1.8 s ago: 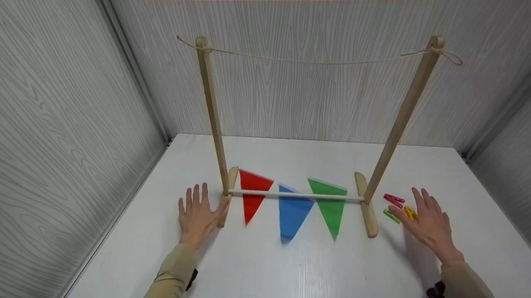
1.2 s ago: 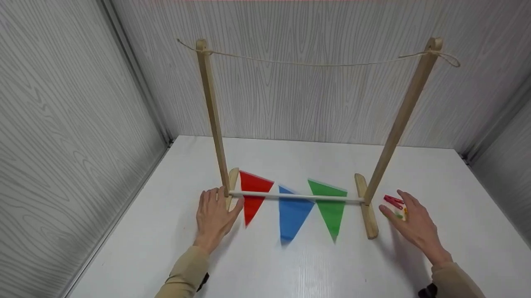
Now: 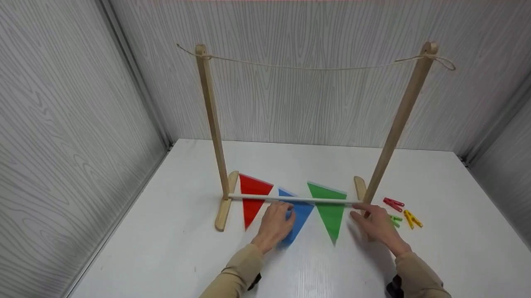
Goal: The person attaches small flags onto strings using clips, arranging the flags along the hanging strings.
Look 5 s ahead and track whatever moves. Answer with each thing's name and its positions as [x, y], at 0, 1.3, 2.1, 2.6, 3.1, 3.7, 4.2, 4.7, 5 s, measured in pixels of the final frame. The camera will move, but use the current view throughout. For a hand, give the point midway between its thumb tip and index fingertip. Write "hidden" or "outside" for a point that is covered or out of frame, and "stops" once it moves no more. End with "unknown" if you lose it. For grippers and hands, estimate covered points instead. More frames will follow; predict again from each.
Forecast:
green triangular flag: [329, 207] [331, 207] [329, 222] [330, 228] [325, 235] [326, 237] [323, 237] [335, 237] [342, 228]
left hand: [291, 207] [324, 213] [322, 217] [320, 218] [321, 211] [322, 209] [322, 207] stops
right hand: [348, 205] [359, 205] [383, 207] [404, 211] [412, 219] stops

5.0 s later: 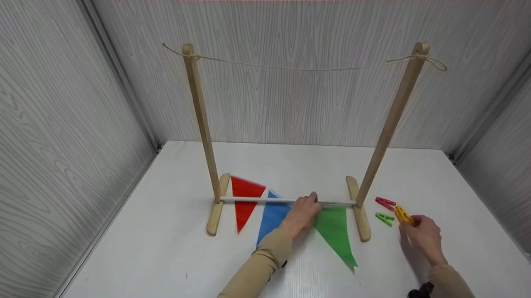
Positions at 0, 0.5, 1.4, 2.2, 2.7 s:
green triangular flag: [335, 228] [339, 222] [331, 205] [325, 180] [319, 157]
yellow clothespin: [403, 215] [400, 205] [396, 197] [395, 186] [403, 168]
left hand: [312, 205] [316, 200] [312, 188] [307, 178] [301, 158]
right hand: [403, 216] [401, 206] [401, 194] [400, 184] [410, 162]

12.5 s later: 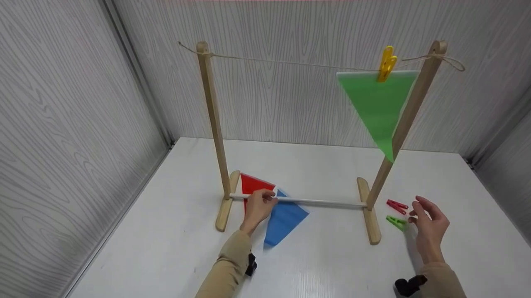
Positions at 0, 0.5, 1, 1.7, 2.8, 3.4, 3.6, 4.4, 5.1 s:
blue triangular flag: [285, 218] [285, 218] [286, 217] [286, 222] [290, 229] [285, 228] [285, 228] [293, 219] [298, 209]
left hand: [272, 192] [272, 199] [273, 202] [275, 204] [288, 207] [292, 206] [292, 205] [293, 192] [290, 185]
right hand: [410, 194] [412, 200] [407, 204] [404, 207] stops

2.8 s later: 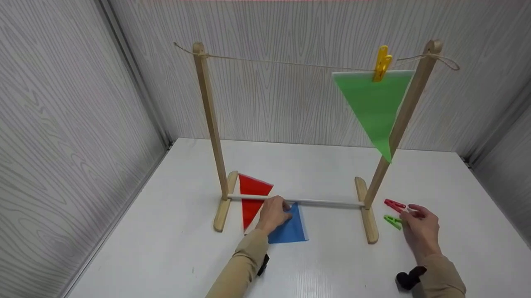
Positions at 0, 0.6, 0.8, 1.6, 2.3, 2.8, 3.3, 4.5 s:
blue triangular flag: [288, 229] [284, 228] [283, 228] [291, 219] [297, 209] [294, 209] [291, 206] [292, 186]
red clothespin: [395, 205] [395, 205] [395, 205] [395, 206] [396, 206] [395, 205] [395, 205] [398, 189]
left hand: [287, 207] [290, 206] [290, 205] [291, 192] [288, 185] [285, 182] [281, 177] [272, 162]
right hand: [401, 205] [401, 204] [400, 204] [398, 204] [399, 205] [398, 205] [396, 204] [399, 187]

